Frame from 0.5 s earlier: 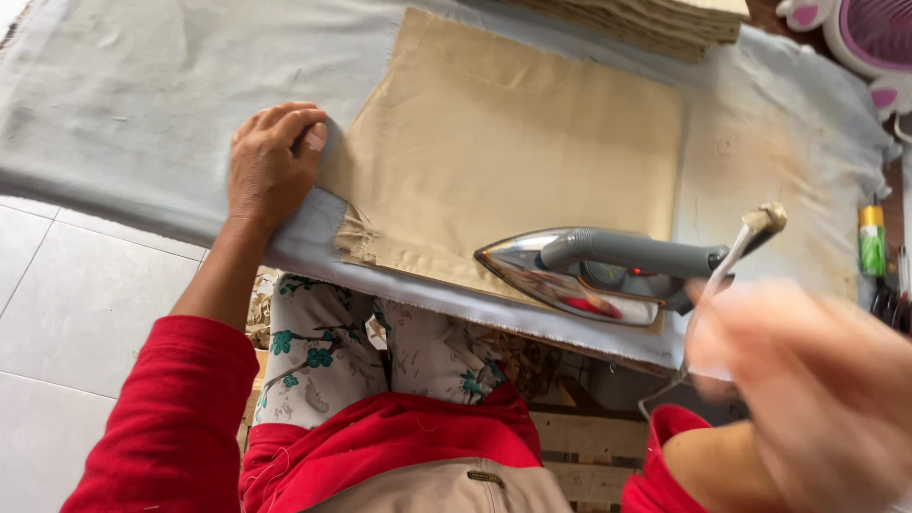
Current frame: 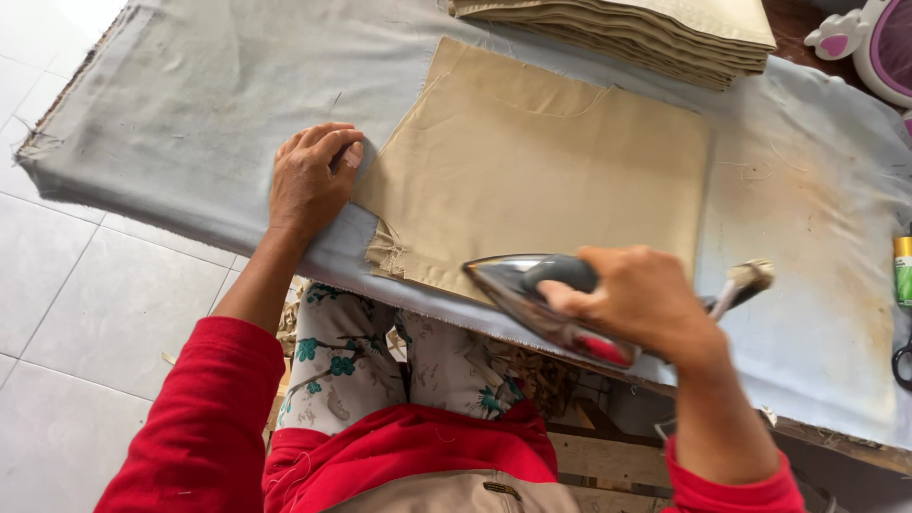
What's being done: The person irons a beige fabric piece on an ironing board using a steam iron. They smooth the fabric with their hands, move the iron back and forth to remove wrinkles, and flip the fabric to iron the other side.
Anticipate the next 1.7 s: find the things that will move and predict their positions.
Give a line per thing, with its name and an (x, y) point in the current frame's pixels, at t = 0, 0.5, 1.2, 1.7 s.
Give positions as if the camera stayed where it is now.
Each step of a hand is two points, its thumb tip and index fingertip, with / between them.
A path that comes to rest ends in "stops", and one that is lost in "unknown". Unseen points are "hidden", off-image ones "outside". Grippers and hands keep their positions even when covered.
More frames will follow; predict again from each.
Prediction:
grey steam iron: (573, 304) (517, 295) (626, 333) (596, 327)
right hand: (543, 307)/(579, 294) (468, 304)/(504, 276) (594, 330)/(638, 326) (561, 331)/(604, 325)

